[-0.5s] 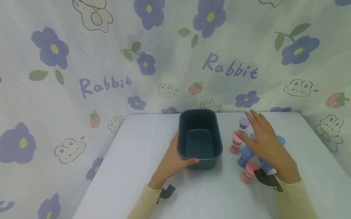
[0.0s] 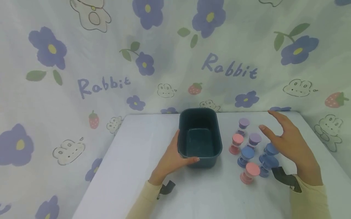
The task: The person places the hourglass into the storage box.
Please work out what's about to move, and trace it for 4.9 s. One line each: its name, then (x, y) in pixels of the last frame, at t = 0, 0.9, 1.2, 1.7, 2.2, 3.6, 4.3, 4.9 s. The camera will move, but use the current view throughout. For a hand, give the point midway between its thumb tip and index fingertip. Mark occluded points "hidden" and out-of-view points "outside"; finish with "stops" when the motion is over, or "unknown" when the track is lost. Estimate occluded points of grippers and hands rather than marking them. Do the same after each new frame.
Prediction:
blue hourglass: (276, 144) (276, 144) (276, 144) (275, 144) (276, 143) (279, 134) (277, 128) (256, 122)
right hand: (261, 119) (278, 129) (277, 134) (274, 142) (274, 140) (280, 129) (279, 121) (260, 115)

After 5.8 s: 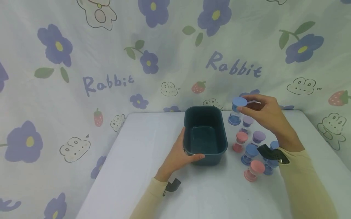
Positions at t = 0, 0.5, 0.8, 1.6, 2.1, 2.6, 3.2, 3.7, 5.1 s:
blue hourglass: (237, 111) (220, 108) (215, 108) (204, 110) (200, 113) (197, 115) (195, 119) (195, 124) (195, 125)
right hand: (235, 104) (217, 100) (211, 101) (199, 104) (195, 106) (192, 110) (191, 114) (191, 118) (192, 121)

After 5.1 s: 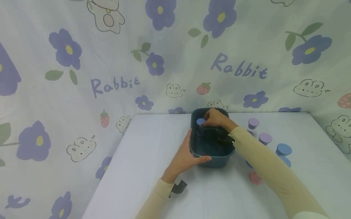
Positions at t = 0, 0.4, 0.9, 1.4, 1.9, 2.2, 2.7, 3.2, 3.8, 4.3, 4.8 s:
blue hourglass: (281, 153) (281, 153) (281, 153) (281, 153) (281, 153) (281, 153) (281, 153) (280, 153) (280, 153) (284, 151) (288, 145)
right hand: (197, 123) (203, 117) (218, 115) (252, 122) (278, 133) (283, 138) (287, 147) (284, 152) (282, 152) (286, 149) (291, 141)

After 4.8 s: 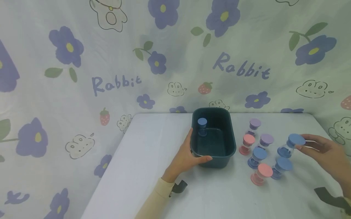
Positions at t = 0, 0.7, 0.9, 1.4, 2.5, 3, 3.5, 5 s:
blue hourglass: (290, 146) (285, 135) (281, 133) (269, 130) (232, 122) (219, 118) (212, 117) (200, 130)
right hand: (292, 142) (288, 130) (285, 127) (273, 125) (233, 114) (216, 110) (208, 109) (195, 125)

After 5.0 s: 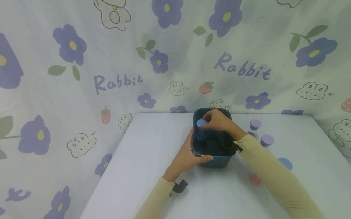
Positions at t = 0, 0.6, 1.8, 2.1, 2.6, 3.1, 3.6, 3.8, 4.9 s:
right hand: (196, 125) (196, 129) (198, 132) (198, 133) (202, 127) (217, 119) (252, 122) (266, 129) (286, 159)

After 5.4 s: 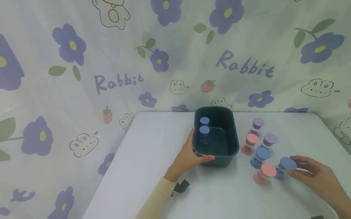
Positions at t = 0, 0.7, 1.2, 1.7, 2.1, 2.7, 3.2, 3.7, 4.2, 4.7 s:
blue hourglass: (284, 168) (287, 165) (298, 152) (293, 140) (275, 131) (244, 125) (226, 124) (217, 127) (211, 131) (206, 136)
right hand: (285, 165) (290, 162) (299, 148) (294, 134) (278, 125) (247, 117) (225, 116) (214, 119) (206, 125) (202, 132)

